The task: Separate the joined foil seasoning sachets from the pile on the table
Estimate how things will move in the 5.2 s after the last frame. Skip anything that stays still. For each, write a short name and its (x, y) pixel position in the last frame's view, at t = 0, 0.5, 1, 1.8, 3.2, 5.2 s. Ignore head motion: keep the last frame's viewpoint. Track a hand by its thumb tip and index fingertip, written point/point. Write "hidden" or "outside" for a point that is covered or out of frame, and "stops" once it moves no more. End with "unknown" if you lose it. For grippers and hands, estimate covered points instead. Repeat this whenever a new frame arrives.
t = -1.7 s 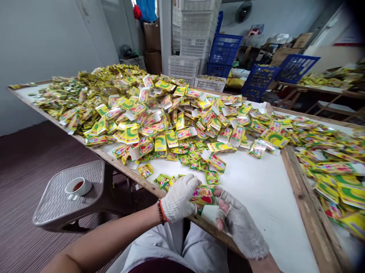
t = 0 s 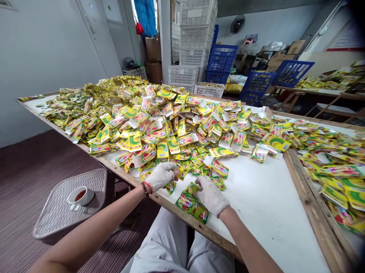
small yellow-green printed carton: (218, 168) (218, 168) (218, 168) (218, 168) (213, 187) (218, 205)
bunch of green foil sachets: (193, 190) (199, 193) (204, 197) (215, 187) (242, 193) hidden
left hand: (181, 172)/(180, 173) (186, 177)/(181, 172) (192, 180)/(189, 178) (218, 189)/(215, 184) (210, 198)/(217, 173) (218, 212)/(216, 200)
right hand: (197, 192)/(196, 183) (202, 199)/(202, 192) (209, 201)/(208, 193) (215, 188)/(214, 178) (245, 194)/(243, 193) (220, 206)/(219, 217)

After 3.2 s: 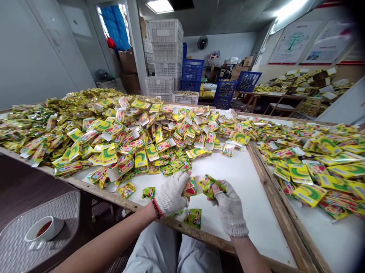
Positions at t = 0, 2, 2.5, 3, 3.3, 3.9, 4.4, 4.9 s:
small yellow-green printed carton: (190, 187) (194, 202) hidden hidden hidden hidden hidden hidden
bunch of green foil sachets: hidden hidden hidden (171, 188) (175, 191) (180, 194) (178, 196) (182, 191)
left hand: (187, 197)/(190, 173) (193, 208)/(192, 198) (153, 187)/(152, 181) (169, 191)/(165, 192) (170, 196)/(167, 200) (152, 186)/(150, 187) (176, 190)/(174, 192) (164, 172)/(166, 170)
right hand: (212, 185)/(212, 185) (194, 201)/(195, 212) (274, 167)/(260, 166) (176, 193)/(175, 191) (177, 190)/(176, 190) (180, 190)/(178, 190) (181, 192)/(182, 192) (181, 187)/(180, 186)

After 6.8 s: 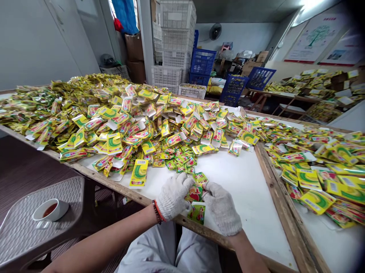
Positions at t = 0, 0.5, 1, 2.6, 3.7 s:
small yellow-green printed carton: (194, 193) (193, 194) (317, 160) hidden hidden
small yellow-green printed carton: (139, 172) (139, 172) (139, 172) (139, 172) (166, 179)
bunch of green foil sachets: hidden hidden hidden (190, 190) (198, 181)
left hand: (185, 199)/(190, 181) (195, 201)/(190, 188) (171, 161)/(172, 158) (189, 189)/(187, 187) (166, 189)/(167, 172)
right hand: (205, 189)/(202, 187) (199, 194)/(194, 194) (288, 171)/(275, 176) (191, 189)/(191, 183) (200, 179)/(199, 178)

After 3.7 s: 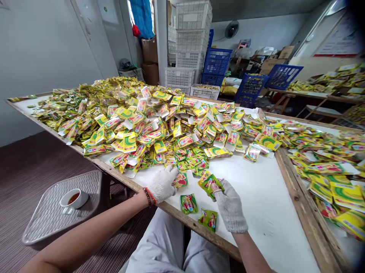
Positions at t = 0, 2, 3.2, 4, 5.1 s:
left hand: (177, 189)/(178, 173) (171, 164)/(175, 163) (199, 183)/(195, 180) (167, 151)/(172, 148) (187, 182)/(192, 175)

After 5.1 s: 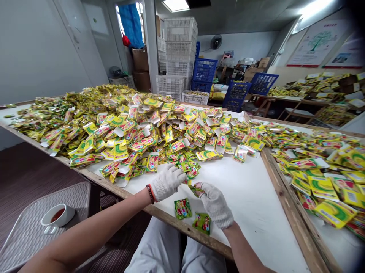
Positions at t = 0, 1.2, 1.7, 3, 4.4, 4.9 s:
bunch of green foil sachets: (196, 189) (205, 198) hidden hidden hidden hidden
left hand: (180, 187)/(184, 179) (186, 206)/(194, 189) (190, 206)/(195, 189) (191, 199)/(192, 192) (166, 168)/(162, 157) (175, 173)/(177, 173)
right hand: (199, 191)/(194, 185) (210, 195)/(212, 200) (207, 197)/(202, 195) (201, 204)/(194, 195) unknown

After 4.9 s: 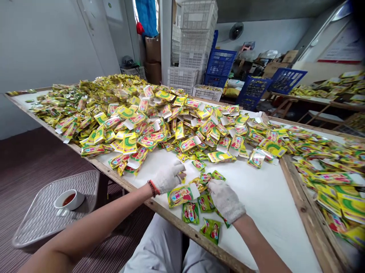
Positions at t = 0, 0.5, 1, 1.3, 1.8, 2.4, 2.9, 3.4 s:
small yellow-green printed carton: (181, 196) (181, 196) (181, 196) (181, 196) (182, 195) (183, 195) (199, 206) (204, 207)
bunch of green foil sachets: (204, 182) (215, 185) (225, 188) (217, 186) (211, 196) (217, 191) (213, 204) hidden
left hand: (185, 174)/(187, 174) (202, 179)/(201, 176) (203, 177)/(196, 175) (209, 187)/(200, 185) (214, 198)/(206, 193) (183, 202)/(183, 187) (192, 213)/(200, 196) (198, 213)/(205, 194)
right hand: (210, 188)/(206, 187) (219, 189)/(219, 183) (226, 187)/(229, 186) (217, 190)/(220, 188) (215, 197)/(215, 187) (219, 187)/(218, 182) (211, 200)/(208, 198) (216, 200)/(215, 202)

